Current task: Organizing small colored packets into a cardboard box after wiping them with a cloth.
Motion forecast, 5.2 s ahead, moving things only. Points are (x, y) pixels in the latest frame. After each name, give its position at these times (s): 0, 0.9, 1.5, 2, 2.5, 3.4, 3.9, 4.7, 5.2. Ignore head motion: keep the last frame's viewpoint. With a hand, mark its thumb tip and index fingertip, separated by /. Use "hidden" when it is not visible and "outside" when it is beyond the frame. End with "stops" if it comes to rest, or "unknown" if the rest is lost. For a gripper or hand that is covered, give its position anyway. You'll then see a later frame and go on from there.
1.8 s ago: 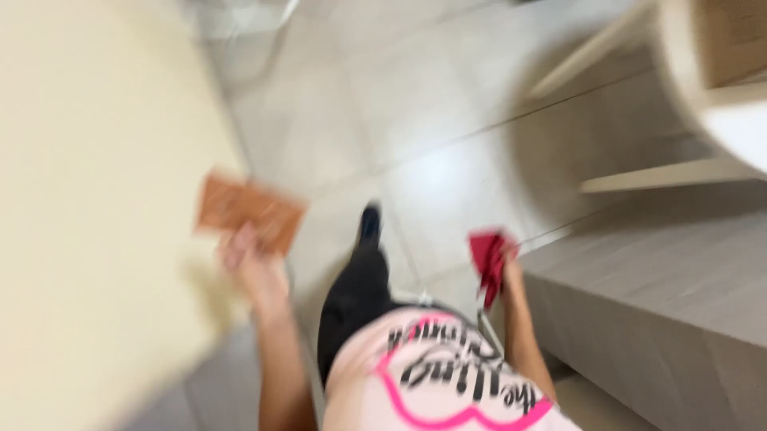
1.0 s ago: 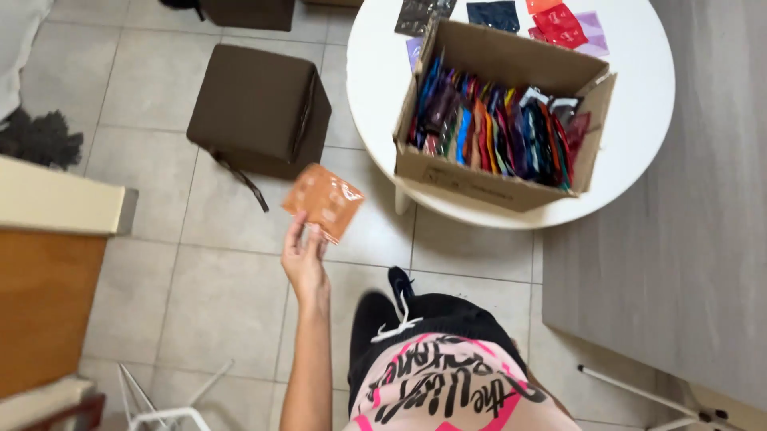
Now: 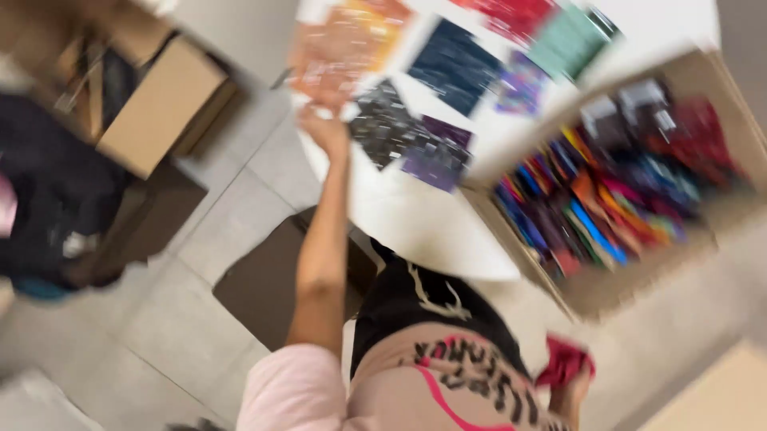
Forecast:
red cloth: (564, 363) (681, 366) (461, 88) (441, 214) (490, 173) (367, 157) (467, 264) (547, 348) (522, 183)
black-brown packet: (626, 114) (680, 105) (422, 87) (469, 129) (435, 173) (393, 24) outside outside outside
dusky red packet: (701, 129) (701, 129) (701, 129) (701, 129) hidden hidden hidden (657, 99) (556, 159)
left hand: (332, 109)/(318, 102) (674, 108)/(666, 106) (438, 92)/(468, 112) (444, 149)/(445, 70) (436, 144)/(448, 141) (382, 9)/(379, 7) outside (688, 108)/(700, 86) (472, 181)/(493, 180)
right hand: (587, 353)/(581, 348) (728, 384)/(713, 364) (420, 147)/(462, 92) (487, 172)/(483, 157) (475, 187)/(454, 207) (381, 162)/(377, 160) (492, 285)/(503, 277) (564, 356)/(585, 333) (471, 216)/(495, 171)

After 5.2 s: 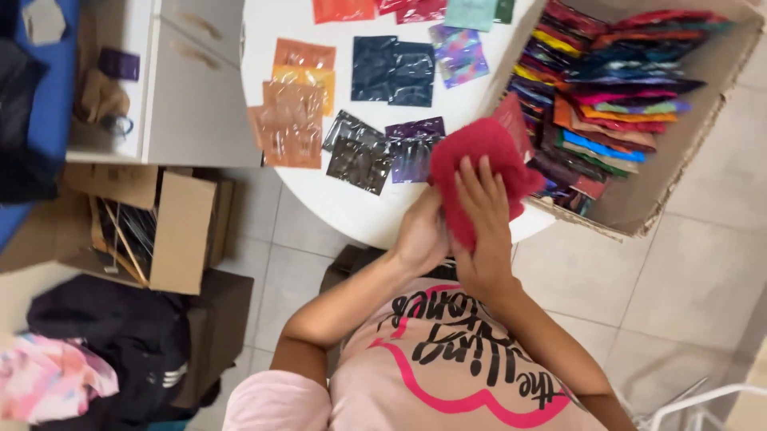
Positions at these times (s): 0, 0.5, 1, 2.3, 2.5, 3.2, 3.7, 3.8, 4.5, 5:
red cloth: (482, 168) (507, 189) (467, 204) (407, 138) (416, 168) (649, 260) (644, 258) (645, 255) (468, 182) (510, 147)
dusky red packet: (512, 120) (441, 149) (405, 217) (383, 169) (396, 123) (414, 7) stops
crimson packet: hidden hidden hidden hidden hidden hidden hidden hidden (485, 125) (535, 177)
left hand: (446, 180)/(464, 170) (459, 206)/(468, 163) (441, 266)/(423, 162) (395, 168)/(425, 162) (386, 138)/(403, 134) outside (641, 32)/(639, 27) (637, 37)/(631, 35) (451, 142)/(480, 126) (505, 218)/(477, 136)
right hand: (455, 217)/(453, 171) (516, 178)/(485, 145) (493, 188)/(473, 175) (411, 194)/(410, 142) (420, 203)/(412, 181) (730, 247)/(674, 230) (708, 271)/(670, 235) (700, 267)/(679, 253) (506, 153)/(511, 109) (517, 142)/(518, 128)

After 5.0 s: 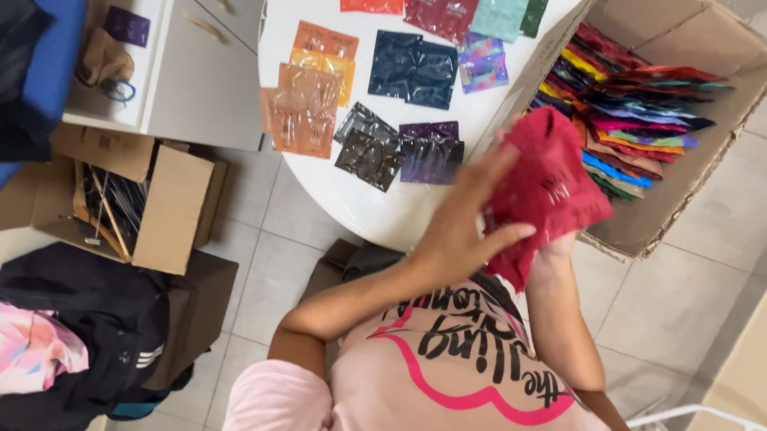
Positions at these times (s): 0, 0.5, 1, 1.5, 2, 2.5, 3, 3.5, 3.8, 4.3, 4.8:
red cloth: (533, 162) (605, 187) (468, 191) (478, 229) (592, 293) (653, 290) (658, 251) (564, 158) (537, 173) (482, 165) (424, 197)
crimson packet: (561, 194) (472, 199) (450, 182) (415, 66) (430, 16) stops
dark plum packet strip: hidden hidden hidden hidden hidden (547, 170) (607, 164) (532, 163) (490, 162) (456, 134) (341, 201)
left hand: (535, 232)/(517, 148) (461, 197)/(466, 180) (451, 189)/(472, 177) (380, 56)/(381, 56) (556, 124)/(560, 124) (552, 170)/(516, 167) (568, 159)/(555, 162) (508, 200)/(525, 160) (506, 238)/(512, 193) (430, 198)/(461, 177) (349, 211)/(317, 165)
right hand: (542, 157)/(543, 144) (630, 185)/(631, 165) (474, 204)/(473, 160) (503, 248)/(496, 236) (602, 301)/(631, 281) (695, 293)/(678, 276) (683, 252)/(692, 231) (535, 224)/(534, 157) (537, 204)/(536, 153) (463, 199)/(472, 147) (457, 186)/(450, 171)

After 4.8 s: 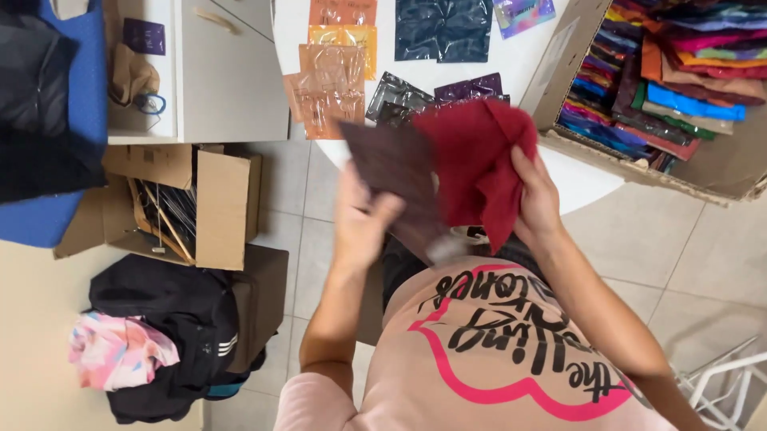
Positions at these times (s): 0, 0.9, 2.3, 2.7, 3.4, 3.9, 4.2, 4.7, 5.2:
red cloth: (479, 165) (658, 241) (631, 84) (682, 67) (432, 207) (542, 196) (720, 237) outside outside
dark plum packet strip: (395, 186) (517, 46) stops
purple multicolored packet: hidden hidden (580, 72) (576, 116) (374, 123) outside outside stops
left hand: (404, 194)/(362, 150) (486, 31)/(476, 12) (577, 115)/(584, 89) (532, 113)/(544, 102) (348, 101)/(360, 96) outside (498, 24)/(503, 13) (554, 135)/(556, 139) (558, 119)/(548, 129)
right hand: (516, 148)/(505, 132) (711, 269)/(695, 229) (619, 122)/(652, 52) (692, 101)/(697, 55) (461, 222)/(426, 216) (572, 216)/(565, 195) outside/(766, 252) outside outside

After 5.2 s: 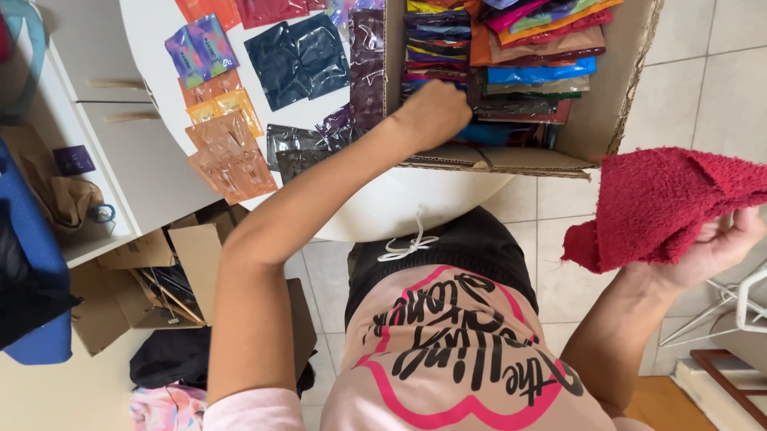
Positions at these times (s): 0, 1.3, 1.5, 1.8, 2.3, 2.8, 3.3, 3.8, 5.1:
red cloth: (659, 206) (664, 140) (444, 207) (343, 192) (376, 123) (343, 213) (383, 234) (539, 229) (346, 165)
bright blue packet: (491, 134) (474, 52) (394, 138) (328, 258) (345, 211) (271, 284) (253, 116) (245, 45) (245, 45)
left hand: (445, 116)/(440, 129) (428, 59)/(415, 77) (381, 183)/(341, 153) (334, 255)/(331, 220) (336, 232)/(310, 204) (262, 265)/(277, 253) (230, 125)/(233, 135) (366, 13)/(375, 5) (345, 200)/(349, 155)
right hand: (745, 201)/(718, 231) (654, 163)/(678, 121) (415, 282)/(407, 235) (337, 285)/(313, 206) (403, 138)/(389, 136) (357, 240)/(350, 218) (402, 227)/(402, 218) (588, 204)/(575, 197) (350, 200)/(341, 123)

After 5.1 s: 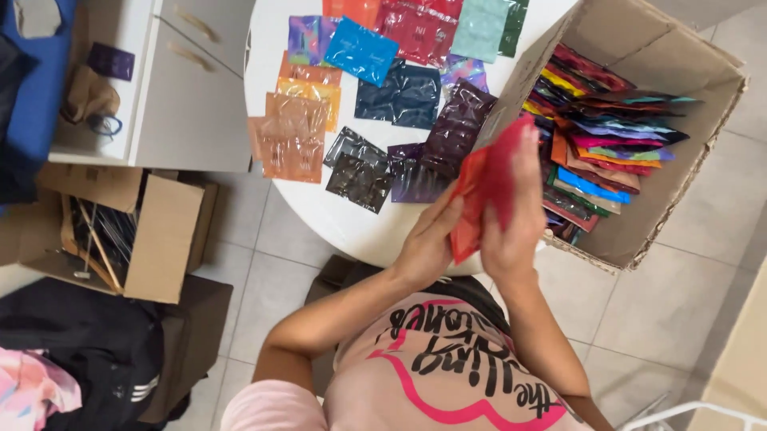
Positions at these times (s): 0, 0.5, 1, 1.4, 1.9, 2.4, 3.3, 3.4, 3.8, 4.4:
red cloth: (503, 174) (488, 261) (462, 179) (448, 184) (461, 256) (547, 279) (634, 299) (636, 300) (670, 216) (509, 201)
bright orange packet: (470, 204) (460, 188) (433, 181) (420, 164) (359, 151) (369, 46) outside outside outside hidden
maroon packet with white labels: hidden hidden hidden hidden hidden hidden (635, 95) (635, 99) (568, 143) (498, 164)
left hand: (463, 203)/(477, 171) (461, 210)/(439, 160) (440, 202)/(468, 201) (413, 193)/(445, 184) (327, 149)/(325, 140) (340, 56)/(348, 49) (648, 102)/(622, 89) (635, 113)/(620, 99) (543, 143)/(548, 129) (489, 200)/(508, 178)
right hand: (494, 201)/(516, 142) (515, 196)/(497, 180) (439, 234)/(448, 191) (423, 242)/(426, 192) (468, 221)/(478, 217) (579, 259)/(565, 252) (681, 296)/(645, 267) (690, 302)/(649, 266) (713, 215)/(697, 185) (513, 209)/(513, 163)

